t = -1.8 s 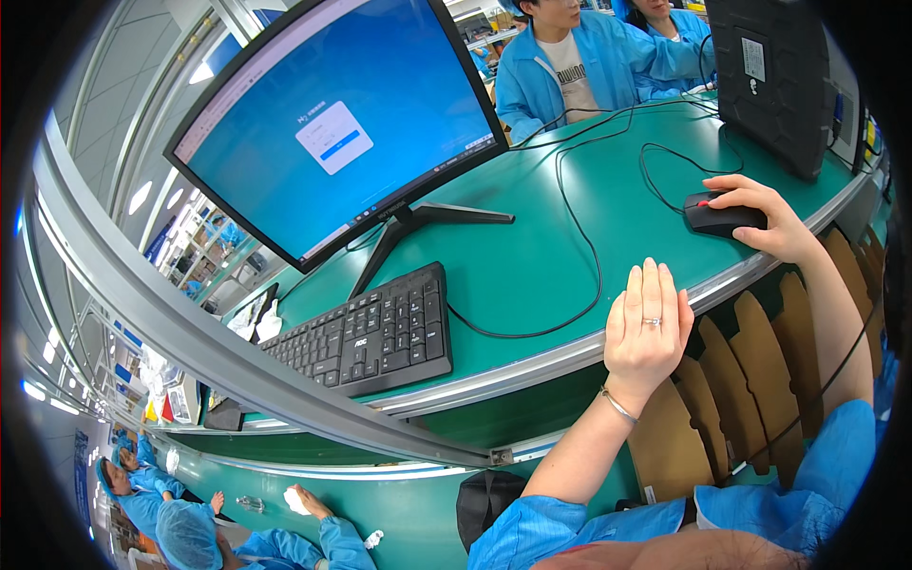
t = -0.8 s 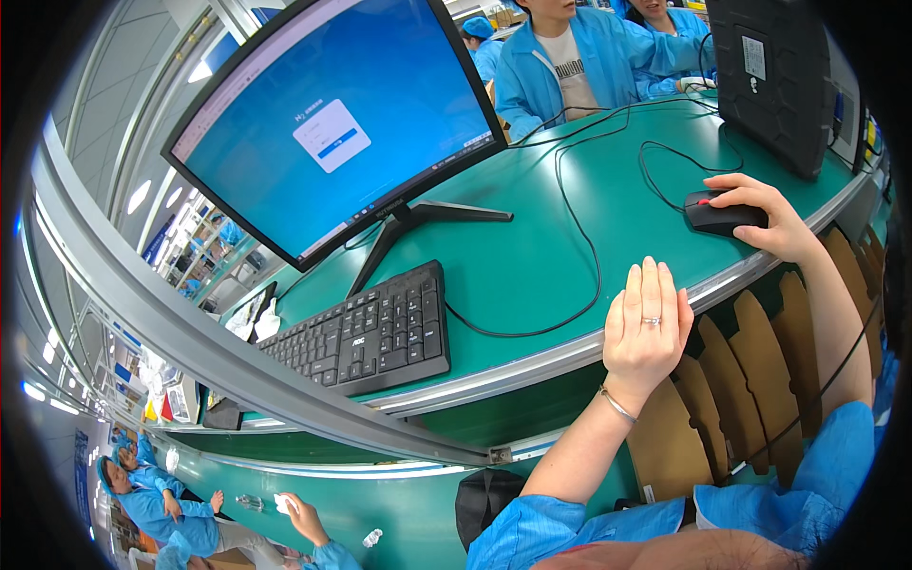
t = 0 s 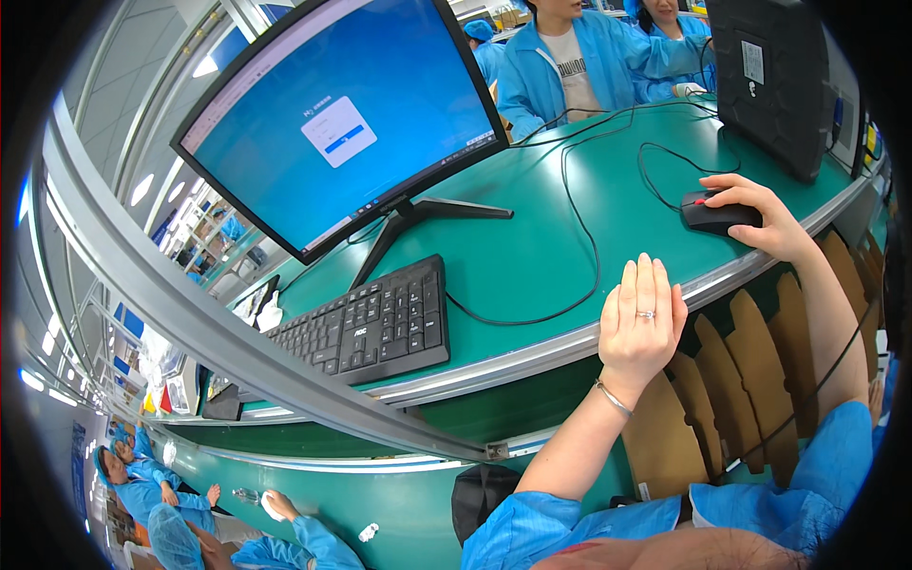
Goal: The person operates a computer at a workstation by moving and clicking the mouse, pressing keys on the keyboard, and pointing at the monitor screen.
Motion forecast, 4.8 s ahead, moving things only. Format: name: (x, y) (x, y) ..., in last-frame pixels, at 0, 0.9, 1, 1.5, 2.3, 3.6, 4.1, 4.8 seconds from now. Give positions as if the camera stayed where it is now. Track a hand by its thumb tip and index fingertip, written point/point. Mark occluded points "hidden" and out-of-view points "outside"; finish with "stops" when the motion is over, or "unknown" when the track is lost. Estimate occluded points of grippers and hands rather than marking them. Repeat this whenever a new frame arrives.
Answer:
left hand: (672, 284)/(659, 262) (652, 277)/(647, 258) stops
right hand: (744, 237)/(717, 208) (728, 232)/(706, 202) stops

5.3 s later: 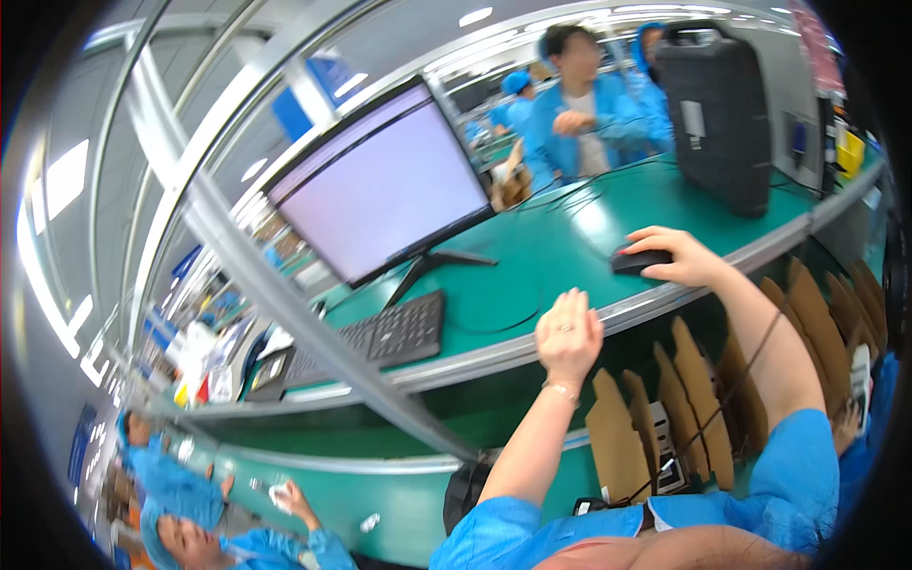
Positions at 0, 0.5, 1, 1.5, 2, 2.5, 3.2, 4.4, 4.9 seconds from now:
black wired computer mouse: (640, 261) (629, 262) (627, 262) (624, 261) (633, 258) (630, 264) (635, 262) (633, 257) (620, 256)
right hand: (646, 277)/(627, 252) (635, 280)/(615, 254) (631, 280)/(613, 253) (627, 277)/(611, 244) (670, 155)/(682, 141) (636, 286)/(620, 257) (645, 280)/(624, 253) (638, 277)/(620, 244) (626, 273)/(610, 241)

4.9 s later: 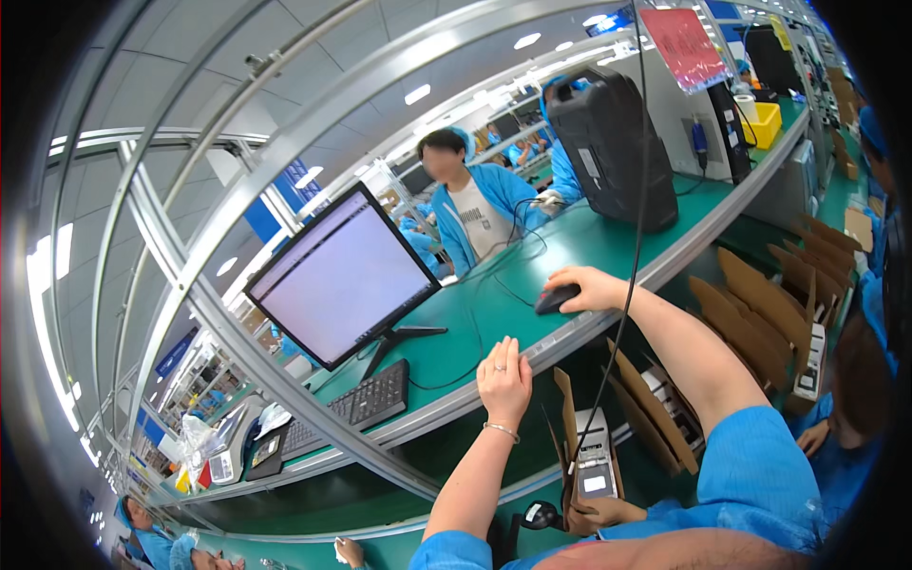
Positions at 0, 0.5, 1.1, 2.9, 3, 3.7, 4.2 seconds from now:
left hand: (521, 358)/(512, 341) (502, 372)/(494, 358) (445, 339)/(438, 327) (513, 368)/(501, 354) stops

